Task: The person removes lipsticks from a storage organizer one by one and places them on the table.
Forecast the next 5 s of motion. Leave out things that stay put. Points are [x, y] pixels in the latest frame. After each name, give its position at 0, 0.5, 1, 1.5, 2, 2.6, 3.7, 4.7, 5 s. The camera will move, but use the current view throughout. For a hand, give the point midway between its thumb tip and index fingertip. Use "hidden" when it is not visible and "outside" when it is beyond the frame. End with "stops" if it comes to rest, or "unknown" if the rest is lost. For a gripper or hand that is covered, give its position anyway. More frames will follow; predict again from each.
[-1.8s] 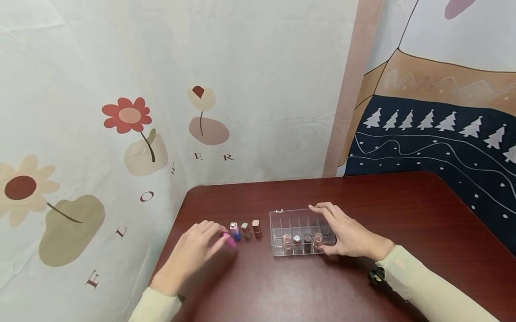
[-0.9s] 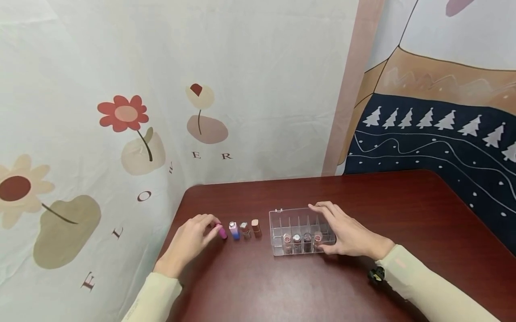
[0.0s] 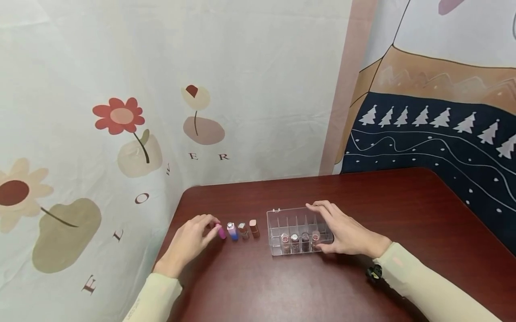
rose-gold lipstick with clear cap: [285, 241] [285, 241] [285, 241] [285, 241] [285, 241] [285, 241] [285, 240] [281, 237] [274, 236]
left hand: [211, 228] [211, 225] [215, 220] [228, 220] [247, 222] [274, 233] [281, 238] [275, 230] [267, 227]

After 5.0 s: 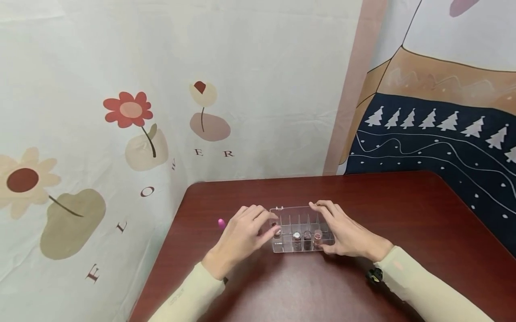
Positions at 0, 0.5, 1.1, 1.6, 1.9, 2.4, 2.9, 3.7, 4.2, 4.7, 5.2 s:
rose-gold lipstick with clear cap: [277, 233] [263, 233] [258, 239] [258, 239] [258, 240] [258, 240] [258, 239] [258, 240] hidden hidden hidden
left hand: [270, 224] [256, 224] [250, 228] [249, 232] [248, 232] [250, 232] [249, 233] [250, 228] [262, 228] [276, 230] [290, 233]

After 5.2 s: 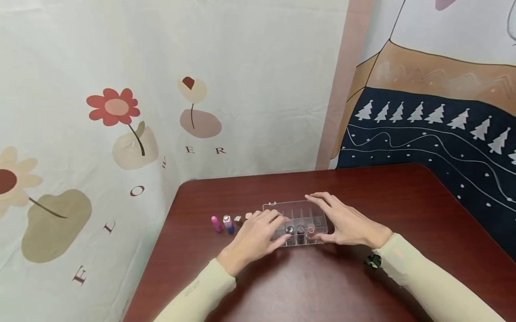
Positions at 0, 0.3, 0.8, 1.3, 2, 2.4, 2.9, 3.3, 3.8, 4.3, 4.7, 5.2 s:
silver-capped lipstick: [290, 233] [290, 233] [290, 231] [289, 231] [288, 229] [287, 227] [284, 225] [279, 223] [269, 220] [257, 220] [246, 219] [236, 220]
left hand: [283, 229] [286, 230] [288, 233] [286, 231] [285, 230] [284, 228] [280, 224] [274, 221] [263, 218] [249, 215] [238, 214] [227, 214]

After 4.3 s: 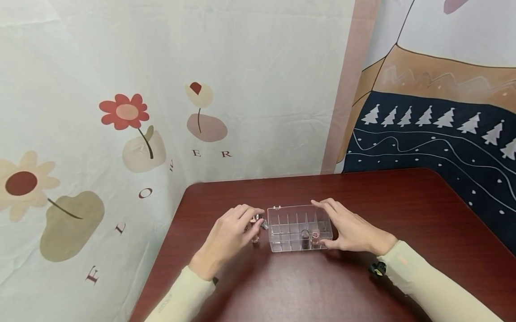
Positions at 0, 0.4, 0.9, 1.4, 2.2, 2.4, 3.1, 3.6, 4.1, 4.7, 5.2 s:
silver-capped lipstick: [261, 223] [250, 222] [241, 223] [239, 229] [242, 235] stops
left hand: [254, 218] [243, 216] [232, 217] [230, 223] [233, 228] [233, 229] [234, 231] [236, 232] [235, 232] [235, 228] [268, 229]

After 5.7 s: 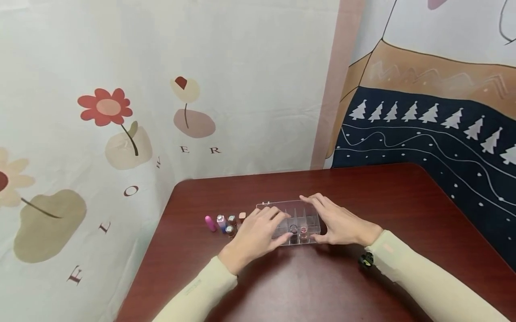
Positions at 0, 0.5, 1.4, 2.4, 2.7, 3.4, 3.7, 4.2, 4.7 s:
black lipstick with clear cap: [294, 233] [294, 233] [293, 230] [290, 226] [289, 224] [282, 223] [275, 224] [262, 228] [252, 236]
left hand: [284, 227] [291, 230] [291, 230] [289, 226] [286, 224] [278, 221] [271, 222] [258, 228] [245, 233]

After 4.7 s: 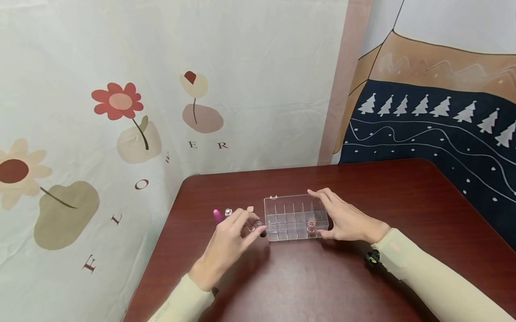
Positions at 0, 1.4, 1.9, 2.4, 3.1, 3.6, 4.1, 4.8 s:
black lipstick with clear cap: [260, 229] [230, 231] [230, 230] stops
left hand: [253, 226] [219, 227] [218, 224] [220, 224] [220, 222] [221, 218] [239, 215] [277, 220]

